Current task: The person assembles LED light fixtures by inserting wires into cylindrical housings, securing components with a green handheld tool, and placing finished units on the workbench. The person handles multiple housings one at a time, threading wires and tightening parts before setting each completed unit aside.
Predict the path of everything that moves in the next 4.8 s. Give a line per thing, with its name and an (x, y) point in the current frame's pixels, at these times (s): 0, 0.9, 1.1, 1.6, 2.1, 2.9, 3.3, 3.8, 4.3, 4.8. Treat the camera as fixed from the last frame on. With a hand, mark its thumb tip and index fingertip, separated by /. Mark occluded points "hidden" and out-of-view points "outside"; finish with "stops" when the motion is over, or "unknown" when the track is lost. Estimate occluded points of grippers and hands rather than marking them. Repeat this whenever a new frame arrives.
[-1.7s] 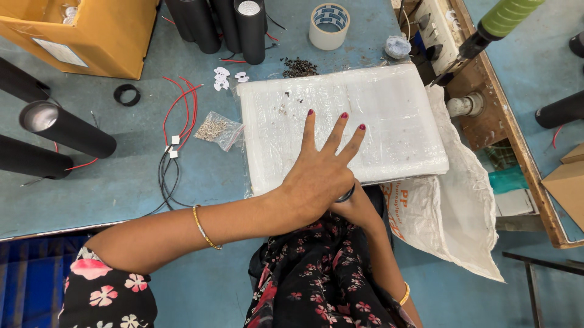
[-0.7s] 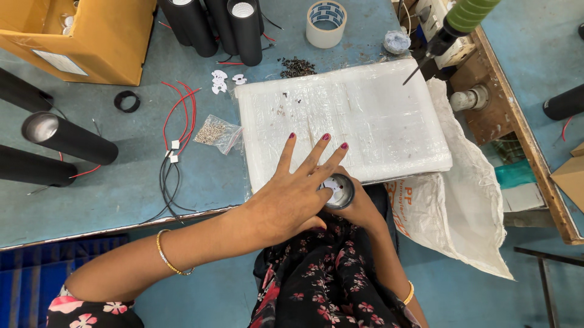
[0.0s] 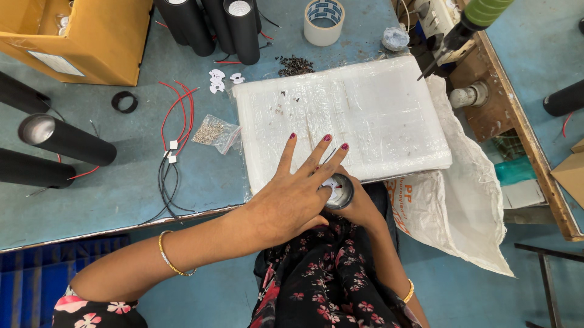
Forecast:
black cylindrical housing: (338, 192) hidden hidden hidden (344, 195) (338, 195) (339, 195) (339, 182) (338, 180) (338, 188)
left hand: (323, 230)/(320, 196) (335, 199)/(338, 188) (337, 198)/(338, 188) (337, 199)/(337, 189) (328, 208)/(329, 193) (320, 213)/(324, 196) (323, 207)/(322, 195) (323, 196)/(321, 184) (321, 195)/(317, 186) (315, 203)/(318, 189)
right hand: (317, 207)/(319, 169) (322, 202)/(323, 175) (322, 202)/(321, 178) (321, 202)/(323, 176) (322, 206)/(325, 176) (320, 207)/(319, 171) (322, 208)/(321, 171) (323, 199)/(325, 160) (314, 109)/(308, 101) (290, 100)/(292, 97)

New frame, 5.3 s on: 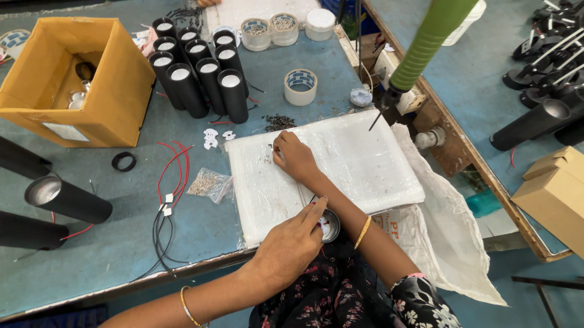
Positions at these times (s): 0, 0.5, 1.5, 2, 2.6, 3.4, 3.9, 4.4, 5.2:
green electric screwdriver: (427, 46) (427, 46) (427, 46) (454, 37) (453, 29) (444, 50) (475, 116) (445, 141) (427, 122)
right hand: (274, 152)/(276, 147) (356, 138)/(351, 134) (382, 153)/(376, 151) (378, 144)/(380, 145) (378, 144)/(379, 141) (511, 25)/(430, 42) (542, 120)/(449, 118) (508, 187)/(391, 163) (464, 172)/(362, 151)

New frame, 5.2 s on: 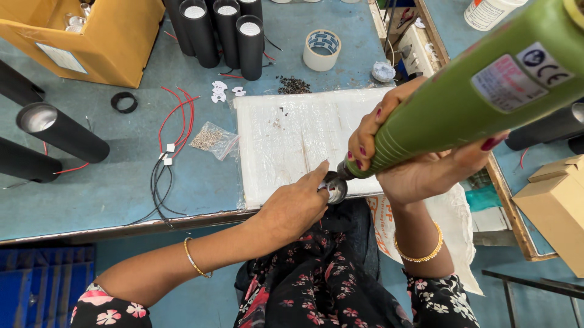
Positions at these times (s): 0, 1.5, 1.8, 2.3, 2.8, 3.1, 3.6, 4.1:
black cylindrical housing: (334, 188) (305, 156) (305, 156) (305, 156) (305, 156) (305, 156) (305, 156) (302, 160)
green electric screwdriver: (470, 100) (497, 120) (489, 117) (495, 123) (484, 120) (482, 120) (486, 121) (496, 130)
left hand: (322, 209)/(321, 196) (267, 132)/(265, 124) (268, 135)/(266, 132) (295, 190)/(296, 185) (311, 208)/(306, 187) (314, 210)/(310, 191) (313, 207)/(298, 178) (309, 179)/(292, 135)
right hand: (511, 154)/(395, 122) (583, 125)/(484, 124) (571, 133)/(467, 130) outside/(485, 115) (573, 155)/(453, 123) outside/(449, 130) outside/(448, 141) outside/(469, 142)

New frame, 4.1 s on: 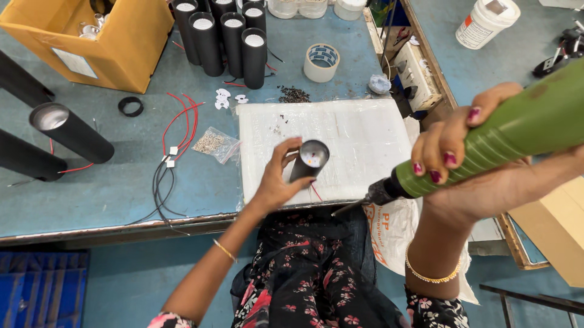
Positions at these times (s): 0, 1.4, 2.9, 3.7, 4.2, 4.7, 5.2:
black cylindrical housing: (308, 163) (308, 181) (316, 182) (324, 192) stops
green electric screwdriver: (502, 132) (410, 119) (453, 129) (461, 123) (453, 108) (461, 121) (445, 116)
left hand: (314, 182)/(299, 138) (305, 205)/(302, 187) (336, 202)/(317, 160) (339, 205)/(332, 177) (340, 206)/(332, 178) (340, 207)/(333, 179) (341, 203)/(334, 172)
right hand: outside/(480, 139) (453, 155)/(388, 119) (394, 136)/(396, 127) (391, 132)/(399, 119) (359, 140)/(372, 132) (372, 181)/(372, 165) (353, 183)/(358, 168)

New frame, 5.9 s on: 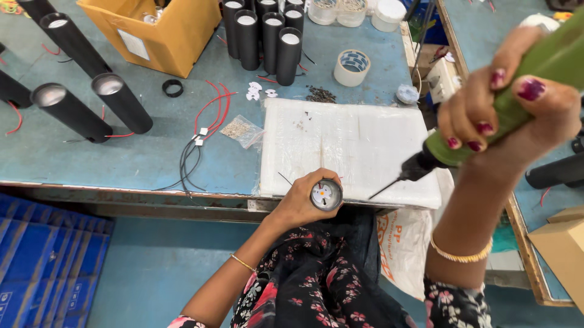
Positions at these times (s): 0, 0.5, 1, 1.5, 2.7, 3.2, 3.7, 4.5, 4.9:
black cylindrical housing: (326, 194) (154, 103) (131, 105) stops
green electric screwdriver: (516, 96) (494, 45) stops
black cylindrical housing: (122, 103) (122, 103) (122, 103) hidden (151, 86) (206, 58) (220, 51) hidden hidden
left hand: (340, 206)/(337, 181) (180, 90)/(144, 87) (148, 94)/(112, 93) (190, 146)/(166, 141) (158, 72)/(129, 60) (213, 41)/(192, 29) (236, 87)/(222, 63) (268, 155)/(264, 148) (285, 159)/(281, 149)
right hand: (530, 87)/(501, 86) (486, 152)/(487, 145) (393, 158)/(394, 161) (390, 161)/(391, 160) (396, 159)/(396, 160) (394, 161)/(394, 161) (397, 166)/(398, 164) outside outside

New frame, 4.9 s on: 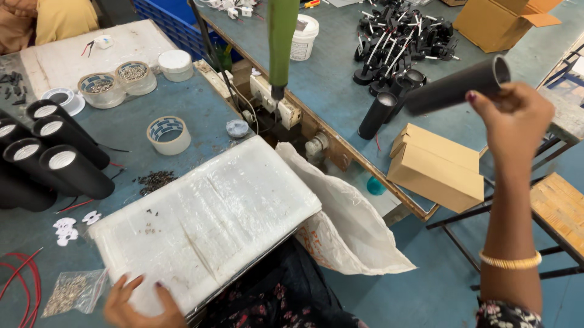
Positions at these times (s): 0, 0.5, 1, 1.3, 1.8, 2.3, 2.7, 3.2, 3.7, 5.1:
black cylindrical housing: (456, 87) (251, 287) (208, 296) (214, 274) (192, 251) (195, 272) (197, 263) (197, 231) (197, 239) (197, 239)
left hand: (161, 287)/(146, 282) (264, 294)/(234, 255) (227, 293)/(203, 266) (226, 288)/(210, 256) (208, 270)/(189, 232) (208, 281)/(191, 246) (207, 275)/(186, 237) (19, 322)/outside outside outside
right hand: (468, 104)/(478, 105) (280, 254)/(261, 250) (223, 294)/(224, 250) (229, 274)/(222, 250) (207, 264)/(211, 239) (203, 267)/(203, 238) (211, 264)/(211, 235) (198, 257)/(211, 222) (231, 250)/(234, 216) (229, 298)/(222, 299)

